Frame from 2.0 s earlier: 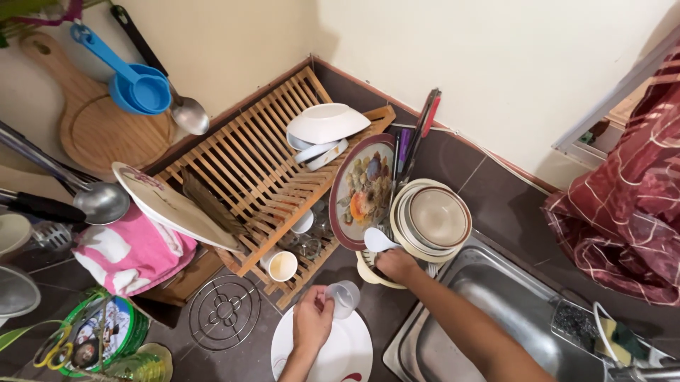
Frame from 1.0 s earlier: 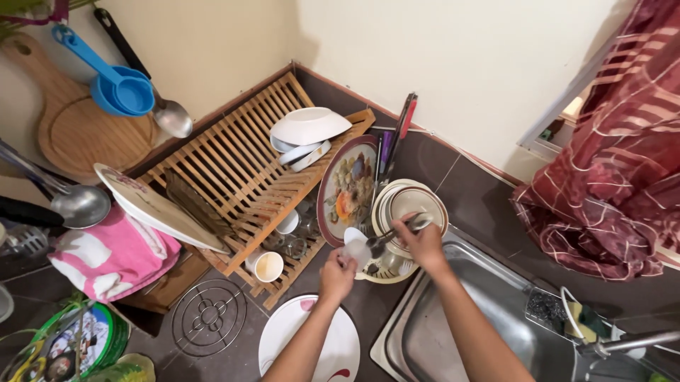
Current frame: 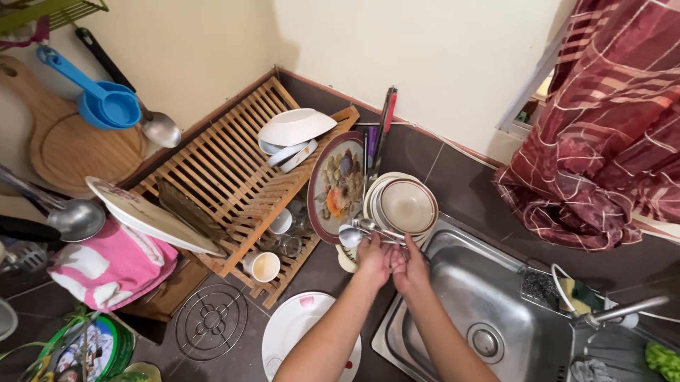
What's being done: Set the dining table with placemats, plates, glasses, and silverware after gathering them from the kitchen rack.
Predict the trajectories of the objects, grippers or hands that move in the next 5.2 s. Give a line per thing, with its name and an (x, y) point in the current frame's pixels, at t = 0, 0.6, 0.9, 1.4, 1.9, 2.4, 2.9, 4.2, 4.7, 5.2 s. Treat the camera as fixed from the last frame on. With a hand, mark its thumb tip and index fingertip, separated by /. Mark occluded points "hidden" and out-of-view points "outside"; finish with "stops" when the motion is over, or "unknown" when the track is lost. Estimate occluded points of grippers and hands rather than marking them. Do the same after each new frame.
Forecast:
steel spoon: (377, 232) (355, 241) (355, 239) (363, 246) (334, 285) (320, 339) (313, 340) hidden hidden hidden
steel spoon: (391, 238) (411, 242) (425, 233) (388, 229) (357, 279) (331, 328) stops
left hand: (374, 232)/(377, 232) (357, 234)/(361, 232) (354, 232)/(359, 231) (365, 240)/(370, 233) (343, 284)/(342, 291) (326, 336)/(319, 342) (308, 340)/(308, 331) (359, 230)/(355, 229) (383, 230)/(376, 224) (375, 229)/(377, 223)
right hand: (408, 235)/(406, 237) (412, 231)/(400, 233) (429, 223)/(412, 229) (397, 242)/(391, 235) (366, 297)/(363, 286) (334, 342)/(337, 336) (346, 321)/(348, 317) (415, 241)/(414, 244) (416, 240)/(414, 244) (415, 247)/(413, 243)

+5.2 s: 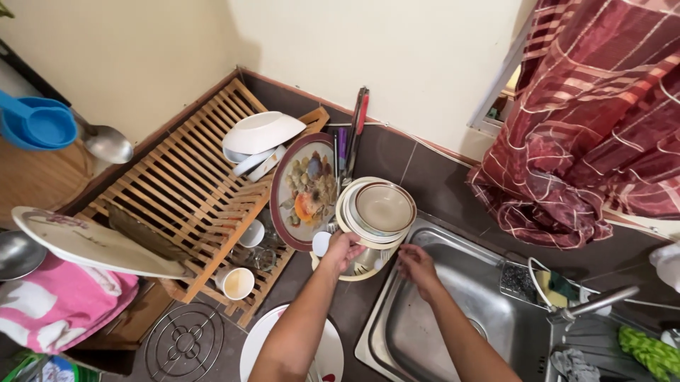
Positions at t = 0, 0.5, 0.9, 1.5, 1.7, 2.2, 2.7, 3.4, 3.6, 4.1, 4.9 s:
stack of bowls: (377, 212) (378, 213) (378, 211) (371, 207) (372, 205) (372, 190) (369, 180) (382, 206) stops
left hand: (358, 237)/(360, 229) (351, 236)/(353, 226) (346, 232)/(347, 223) (346, 237)/(337, 212) (344, 228)/(343, 211) (346, 212)/(338, 191) (342, 202)/(336, 190) (353, 229)/(341, 202) (359, 231)/(345, 204) (361, 233)/(350, 208) (56, 310)/(78, 304)
right hand: (400, 253)/(398, 248) (393, 251)/(396, 247) (426, 221)/(404, 223) (408, 221)/(399, 217) (408, 220)/(401, 217) (409, 205)/(405, 202) (406, 197)/(401, 194) (411, 226)/(404, 221) (415, 227)/(409, 221) (417, 227)/(411, 225) (428, 236)/(418, 239)

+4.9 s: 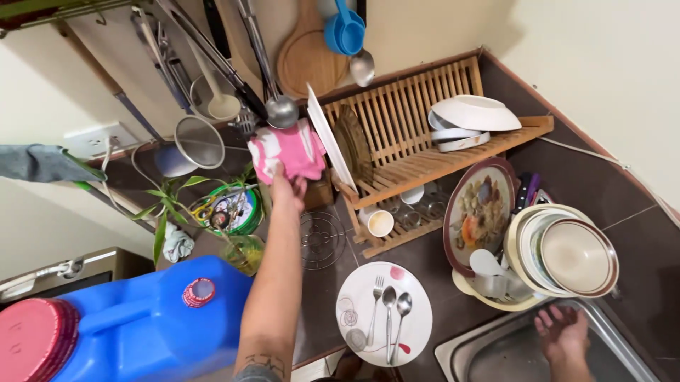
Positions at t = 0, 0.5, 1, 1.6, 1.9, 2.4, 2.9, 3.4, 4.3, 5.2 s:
pink and white towel: (287, 152) (267, 148) (272, 154) (275, 156) (275, 156) (275, 156) (275, 156) (275, 156) (275, 156) (266, 141)
floral plate with maroon rim: (479, 215) (479, 215) (479, 215) (479, 215) (479, 215) (479, 215) (488, 204) (494, 194) (476, 202) (476, 202)
left hand: (278, 161)/(286, 166) (249, 156)/(259, 145) (271, 169)/(279, 166) (354, 253)/(353, 255) (385, 306)/(381, 299) (430, 267)/(424, 245) (459, 234)/(456, 221) (462, 212)/(464, 193) (297, 186)/(304, 187) (264, 136)/(286, 141)
right hand: (583, 308)/(565, 303) (572, 321)/(554, 315) (562, 339)/(550, 329) (536, 316)/(523, 318) (512, 298)/(508, 301) (504, 297)/(500, 300) (498, 295)/(492, 300) (485, 288)/(481, 292) (478, 327)/(465, 338) (309, 202)/(316, 184)

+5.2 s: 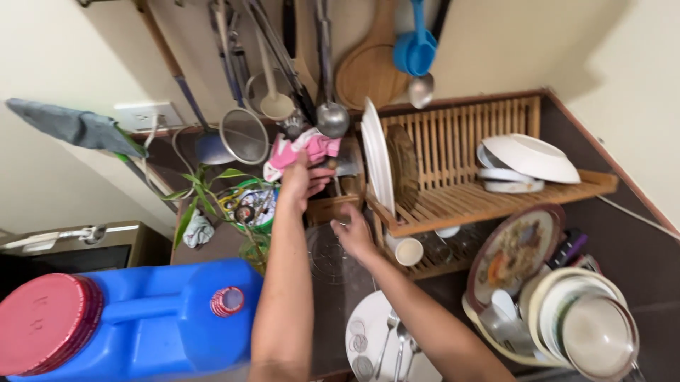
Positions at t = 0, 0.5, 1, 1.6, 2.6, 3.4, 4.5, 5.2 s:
steel fork: hidden hidden (337, 179) (340, 181) (435, 327) (398, 369) (383, 336) (383, 336)
pink and white towel: (301, 151) (298, 147) (297, 146) (298, 148) (301, 167) stops
left hand: (301, 147)/(322, 155) (301, 141)/(319, 151) (300, 142)/(318, 152) (302, 143)/(320, 153) (323, 201)/(323, 206) outside outside/(357, 356) outside/(386, 345)
right hand: (333, 223)/(343, 204) (323, 200)/(325, 188) (326, 189)/(327, 185) (325, 192)/(331, 188) (460, 319)/(470, 318) outside/(392, 380) outside/(413, 369) outside

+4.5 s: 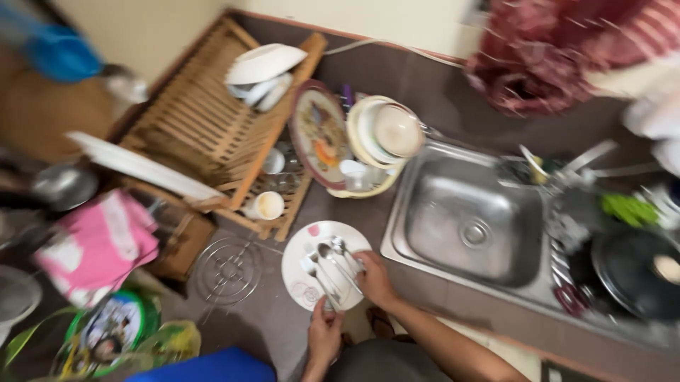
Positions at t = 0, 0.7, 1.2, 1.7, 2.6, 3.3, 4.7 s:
stack of bowls: (385, 132) (385, 132) (385, 132) (387, 128) (387, 130) (350, 53) (234, 18)
white plastic rice scoop: (352, 168) (352, 168) (352, 168) (352, 168) (352, 168) (352, 168) (362, 154)
left hand: (341, 313)/(324, 296) (351, 285)/(327, 266) (394, 185)/(373, 170) (372, 142)/(359, 126) (370, 139)/(351, 126) (333, 68)/(309, 65) (215, 16)/(216, 41)
right hand: (362, 271)/(354, 255) (439, 267)/(431, 262) (478, 253)/(477, 280) (444, 176)/(438, 178) (425, 127)/(421, 132) (404, 28)/(397, 31) (394, 148)/(394, 139)

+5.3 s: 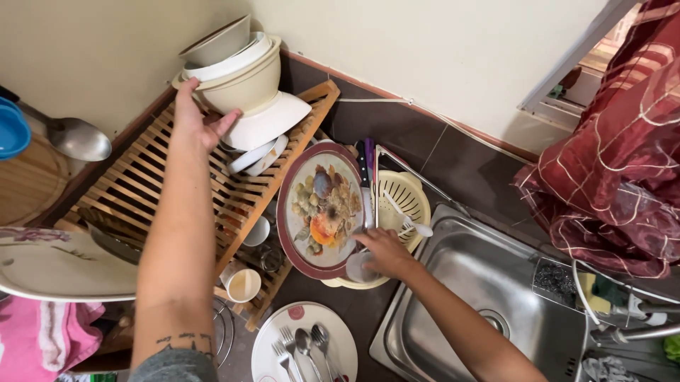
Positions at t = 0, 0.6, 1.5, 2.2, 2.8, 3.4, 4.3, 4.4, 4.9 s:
small translucent plastic cup: (362, 266) (396, 195) (397, 215) hidden hidden hidden hidden hidden hidden
floral plate with maroon rim: (322, 210) (322, 210) (324, 197) (323, 200) (323, 200) (323, 200) (323, 200) (324, 204) (397, 227)
clear drinking glass: (271, 260) (271, 260) (271, 260) (271, 260) (265, 276) (257, 297) (415, 335) (435, 341) (467, 361)
left hand: (195, 78)/(209, 96) (310, 243)/(278, 236) (300, 240)/(280, 221) (281, 310)/(265, 303) (267, 284)/(273, 259) (264, 315)/(248, 289) (307, 291)/(267, 269) (303, 269)/(272, 251) (400, 309)/(404, 290)
right hand: (366, 270)/(352, 237) (394, 201)/(394, 187) (406, 210)/(412, 194) (436, 274)/(418, 288) (364, 350)/(359, 351) (372, 374)/(366, 372) (408, 365)/(407, 327) (426, 368)/(427, 329) (453, 378)/(459, 349)

